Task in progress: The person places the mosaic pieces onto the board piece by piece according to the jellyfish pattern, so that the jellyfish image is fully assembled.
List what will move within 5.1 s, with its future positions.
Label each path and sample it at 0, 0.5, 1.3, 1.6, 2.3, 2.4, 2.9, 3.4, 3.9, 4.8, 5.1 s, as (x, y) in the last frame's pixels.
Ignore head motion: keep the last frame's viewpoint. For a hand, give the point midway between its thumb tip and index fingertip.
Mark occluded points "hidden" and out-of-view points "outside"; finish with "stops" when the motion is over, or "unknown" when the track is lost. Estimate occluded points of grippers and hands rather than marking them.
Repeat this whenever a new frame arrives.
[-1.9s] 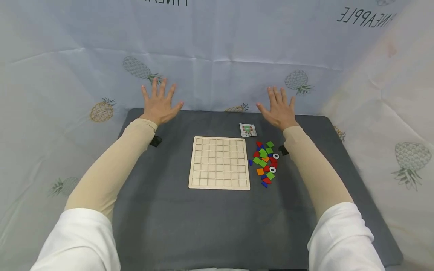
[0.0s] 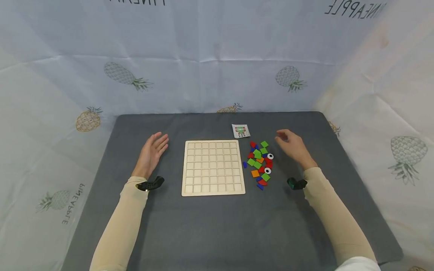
left hand: (155, 133) (164, 138) (166, 145) unknown
right hand: (278, 134) (275, 142) (265, 142) (265, 142) (265, 142) (265, 142) (260, 142) (252, 143) (252, 146) (254, 140) (249, 139)

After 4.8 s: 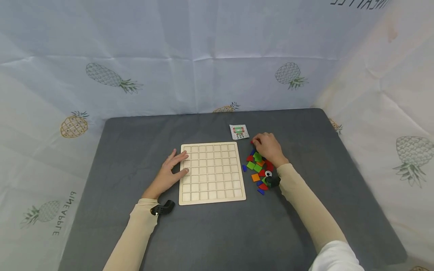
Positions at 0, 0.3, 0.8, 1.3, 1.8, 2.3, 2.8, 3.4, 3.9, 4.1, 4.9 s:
red quarter-circle mosaic piece: (255, 142) (248, 142) (239, 142) (232, 145) (227, 148) (224, 151) (224, 155) stops
right hand: (253, 142) (248, 141) (239, 142) (233, 144) (227, 146) (225, 151) (225, 153) (225, 154) (226, 151) (229, 147) (258, 139)

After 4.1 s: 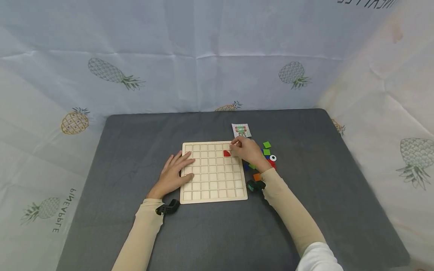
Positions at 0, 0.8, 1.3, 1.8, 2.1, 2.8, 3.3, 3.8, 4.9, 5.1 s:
green square mosaic piece: (267, 145) (267, 145) (267, 145) (267, 145) (267, 146) (268, 146) (263, 140) (251, 137) (226, 139) (223, 142)
right hand: (231, 146) (261, 139) (268, 141) (269, 143) (271, 145) (269, 146) (266, 139) (253, 136) (227, 138) (224, 141)

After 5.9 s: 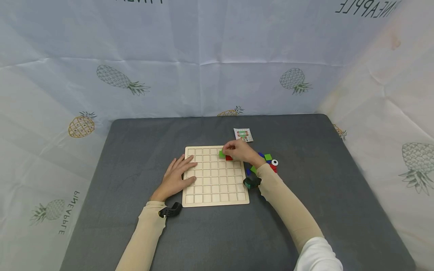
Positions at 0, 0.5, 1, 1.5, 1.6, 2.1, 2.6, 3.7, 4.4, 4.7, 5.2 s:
right hand: (222, 152) (221, 155) (221, 156) (220, 156) (220, 154) (226, 146) (234, 139) (265, 145) (268, 153) (268, 154) (268, 157)

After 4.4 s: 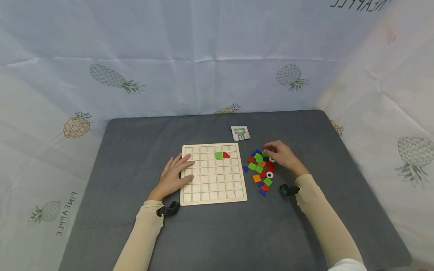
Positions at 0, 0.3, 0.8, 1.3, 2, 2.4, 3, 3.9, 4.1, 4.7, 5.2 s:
green square mosaic piece: (265, 153) (265, 153) (265, 154) (267, 154) (260, 146) (251, 143) (240, 140) (226, 140) (219, 141) (213, 144) (211, 149)
right hand: (265, 150) (265, 152) (265, 154) (266, 155) (260, 147) (253, 143) (242, 140) (228, 140) (222, 141) (215, 143) (212, 147)

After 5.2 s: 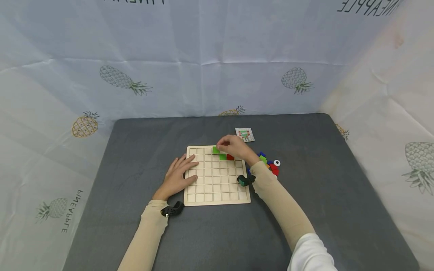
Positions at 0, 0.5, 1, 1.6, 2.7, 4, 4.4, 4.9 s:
right hand: (217, 148) (215, 153) (215, 155) (215, 156) (228, 144) (260, 150) (263, 156) (263, 161)

